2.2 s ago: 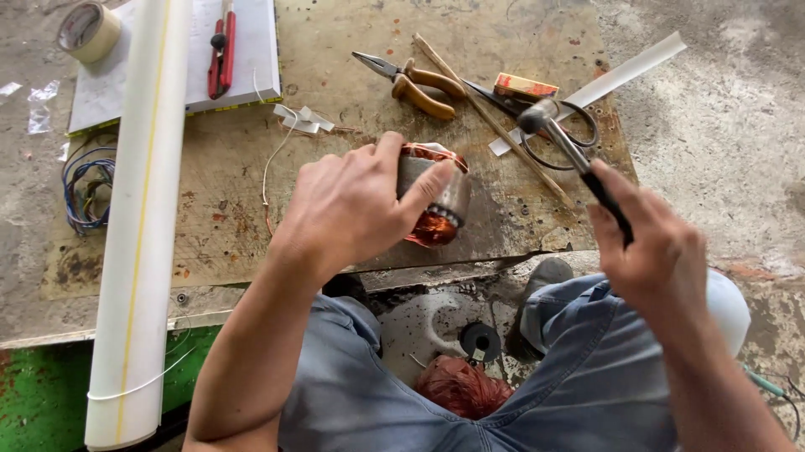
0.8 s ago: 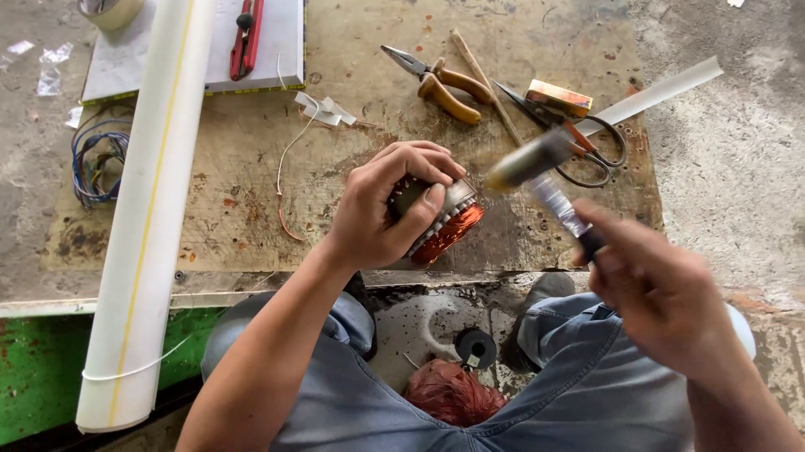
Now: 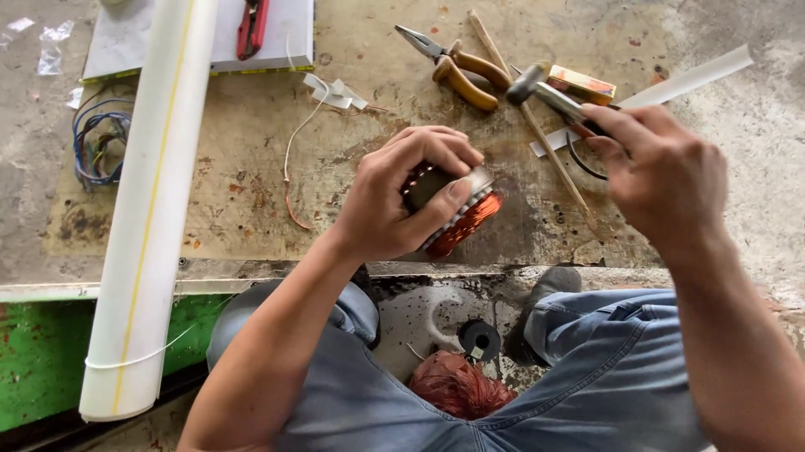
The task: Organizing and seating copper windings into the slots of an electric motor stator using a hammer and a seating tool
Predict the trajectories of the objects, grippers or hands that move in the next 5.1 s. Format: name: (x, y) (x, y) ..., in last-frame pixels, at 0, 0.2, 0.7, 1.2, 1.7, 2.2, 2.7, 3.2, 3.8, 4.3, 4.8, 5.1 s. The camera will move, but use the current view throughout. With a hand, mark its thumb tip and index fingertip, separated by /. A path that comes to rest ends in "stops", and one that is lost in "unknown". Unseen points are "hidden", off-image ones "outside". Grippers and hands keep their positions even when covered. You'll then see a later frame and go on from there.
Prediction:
motor stator with copper windings: (450, 207) (441, 212) (442, 219) (482, 194) stops
left hand: (464, 191)/(462, 176) (454, 204)/(447, 193) (446, 276)/(467, 168) (498, 264)/(456, 143) (370, 291)/(376, 162) (511, 205)/(516, 179) (490, 142)/(500, 119) (470, 109)/(478, 74) unknown
right hand: (595, 140)/(593, 109) (536, 184)/(534, 146) (510, 245)/(476, 171) (567, 196)/(552, 142) (580, 171)/(567, 140) (553, 172)/(546, 140) (551, 173)/(545, 142) (555, 178)/(549, 146) (556, 178)/(549, 142) (549, 176)/(543, 140) (561, 186)/(557, 144) (598, 164)/(598, 125)

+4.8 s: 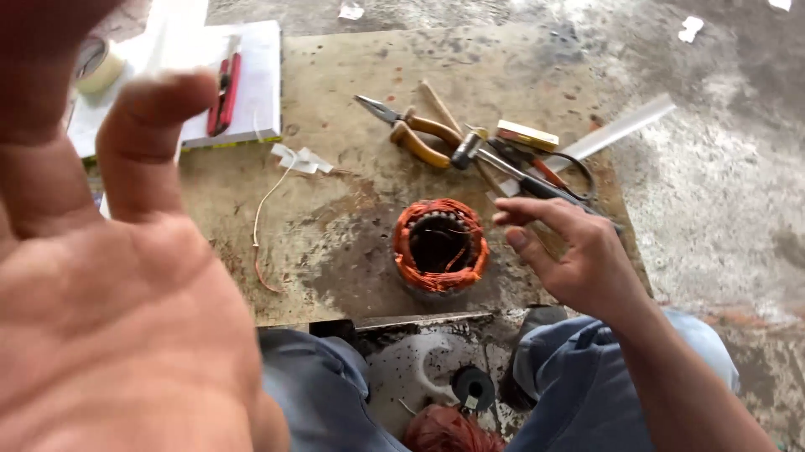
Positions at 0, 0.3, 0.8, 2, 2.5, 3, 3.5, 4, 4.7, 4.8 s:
motor stator with copper windings: (440, 247) (440, 247) (434, 254) (433, 249) (434, 247) (432, 250) (432, 253) (428, 251) stops
small mallet with black grip: (528, 182) (528, 182) (528, 182) (528, 182) (525, 184) (591, 185) (535, 331) (513, 324) (497, 348) (474, 369)
left hand: outside/(96, 205) (390, 283)/(370, 163) (452, 308)/(445, 207) (445, 291)/(425, 181) (451, 309)/(428, 178) (465, 292)/(439, 260) (463, 282)/(441, 277) (459, 278)/(439, 277) (434, 319)/(380, 181) (432, 322)/(389, 179)
right hand: (507, 240)/(498, 202) (538, 217)/(532, 182) (458, 302)/(440, 271) (479, 209)/(468, 190) (518, 211)/(515, 176) (597, 208)/(590, 172) (536, 356)/(555, 313) (520, 342)/(531, 293) (507, 359)/(498, 343) (496, 374)/(486, 358)

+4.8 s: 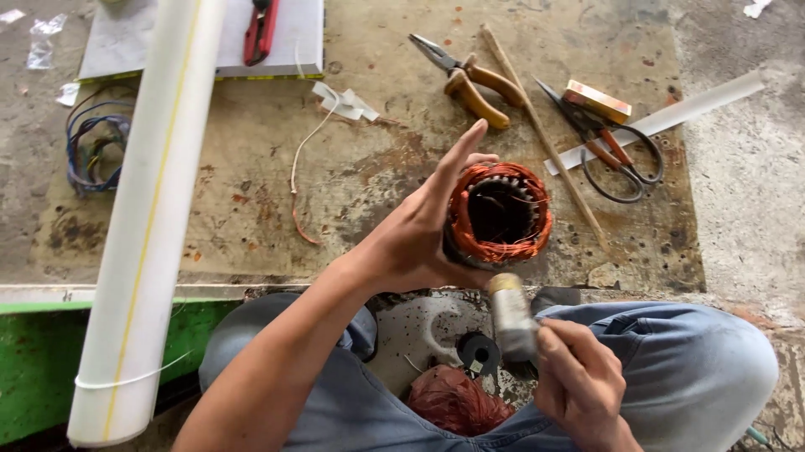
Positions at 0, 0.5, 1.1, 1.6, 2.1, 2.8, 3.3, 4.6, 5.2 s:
motor stator with copper windings: (498, 215) (502, 217) (513, 217) (522, 210) (516, 212) (511, 211) (511, 211) (513, 207) (506, 207)
small mallet with black grip: (526, 342) (504, 331) (641, 208) (701, 153) (616, 167) stops
white insulation paper strip: (659, 121) (659, 121) (659, 121) (659, 121) (659, 121) (612, 144) (556, 156) (586, 140) (611, 155)
left hand: (497, 292)/(477, 131) (445, 234)/(462, 143) (537, 278)/(497, 136) (520, 279)/(529, 101) (519, 278)/(527, 115) (506, 205)/(488, 118) (469, 164)/(467, 146) (538, 210)/(530, 203) (533, 212)/(540, 166)
right hand: (547, 348)/(543, 332) (522, 341)/(503, 325) (626, 222)/(594, 168) (596, 186)/(592, 148) (716, 98)/outside (563, 134)/(569, 118) (533, 161)/(528, 145) (561, 194)/(556, 180) (574, 181)/(569, 169)

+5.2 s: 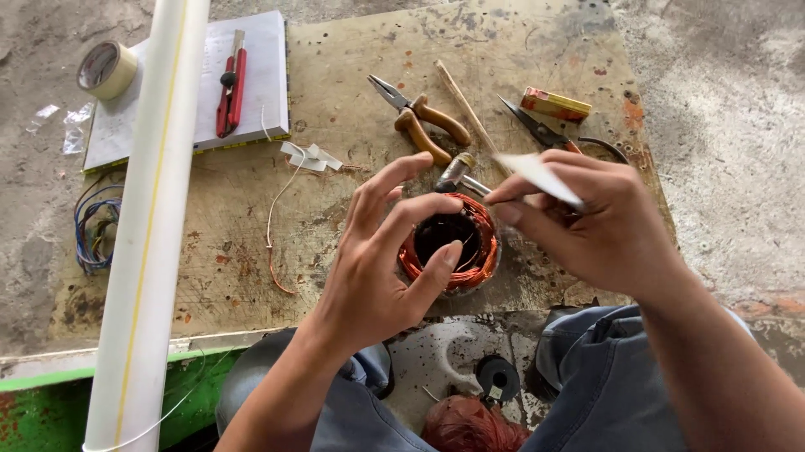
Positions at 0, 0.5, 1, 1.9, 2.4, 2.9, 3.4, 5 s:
white insulation paper strip: (543, 180) (685, 139) (590, 312) (565, 324) (522, 337) (525, 341) (503, 330) (699, 289)
thin orange lacing string: hidden (579, 165) hidden hidden (378, 274) (452, 317) hidden (414, 290)
left hand: (458, 250)/(456, 207) (441, 254)/(439, 253) (264, 187)/(283, 188) (451, 299)/(449, 270) (337, 275)/(329, 277) (270, 253)/(268, 270) (449, 364)/(427, 359) (327, 276)/(354, 253)
right hand: (504, 211)/(499, 201) (633, 102)/(633, 106) (536, 269)/(536, 253) (503, 289)/(502, 246) (491, 314)/(488, 294) outside (470, 298)/(466, 268) outside

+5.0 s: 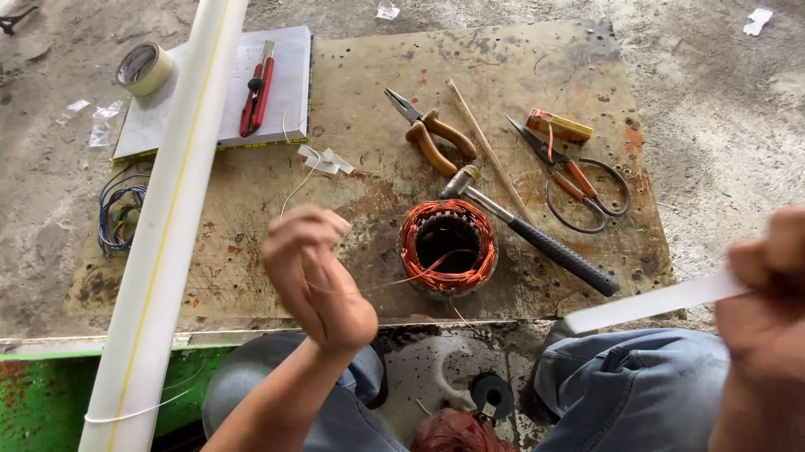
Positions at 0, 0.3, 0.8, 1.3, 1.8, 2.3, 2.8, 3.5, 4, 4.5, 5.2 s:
white insulation paper strip: (679, 296) (692, 353) (555, 211) (654, 182) (412, 248) (586, 138) (515, 115) (581, 121) (608, 112) (636, 109) (599, 108)
thin orange lacing string: (409, 279) (416, 286) (427, 297) (437, 306) (412, 332) (407, 344) (401, 358) (413, 382) (461, 379) (451, 352) (458, 334)
left hand: (329, 259)/(356, 242) (553, 424)/(567, 350) outside/(445, 354) (422, 276)/(440, 254) (454, 299)/(463, 295) (414, 307)/(425, 304) (305, 378)/(381, 337) (416, 205)/(416, 188) (430, 175)/(426, 155) (355, 155)/(341, 138) (382, 194)/(376, 148)
right hand: outside (777, 344)/(698, 352) (574, 243)/(592, 218) (691, 167)/(650, 191) (490, 266)/(488, 241) (535, 221)/(532, 214) (531, 217)/(518, 201) (517, 201)/(525, 189) (525, 196)/(543, 191) (549, 183)/(574, 168) (550, 189)/(569, 170)

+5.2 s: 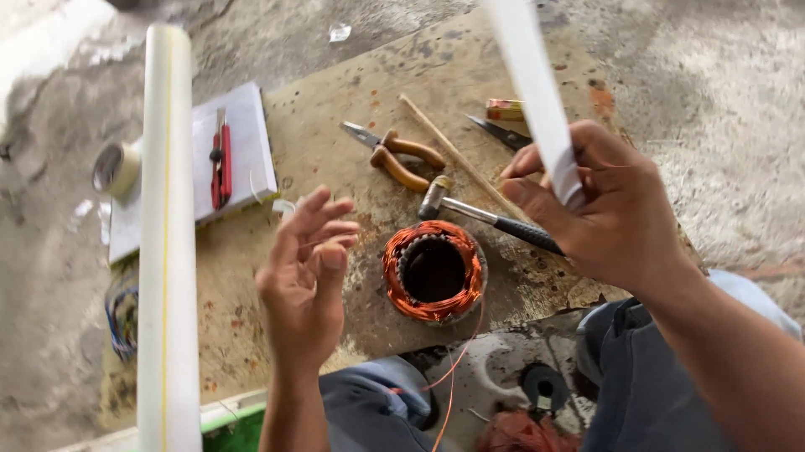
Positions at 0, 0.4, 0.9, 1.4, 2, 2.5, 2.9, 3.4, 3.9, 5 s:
motor stator with copper windings: (434, 271) (434, 271) (432, 271) (430, 272) (426, 272) (425, 274) (421, 278) (421, 275) (415, 268) (384, 288)
white insulation paper strip: (538, 100) (530, 93) (633, 228) (584, 206) (476, 310) (495, 329) (463, 323) (492, 232) (606, 117) (676, 105)
thin orange lacing string: (450, 383) (450, 383) (443, 395) (440, 425) (464, 415) (435, 362) (397, 300) (392, 334) (487, 297) hidden
left hand: (340, 251)/(328, 200) (396, 278)/(394, 205) (431, 382)/(384, 202) (437, 358)/(358, 206) (444, 340)/(366, 203) (455, 332)/(364, 204) (452, 335)/(346, 207) (463, 327)/(347, 210) (451, 326)/(332, 207) (375, 320)/(231, 246)
right hand: (515, 194)/(528, 170) (522, 205)/(528, 167) (514, 229)/(521, 210) (555, 208)/(562, 196) (477, 248)/(473, 215) (475, 245)/(463, 234) (457, 242)/(464, 220) (516, 188)/(534, 172) (648, 91)/(633, 103) (653, 91)/(658, 76)

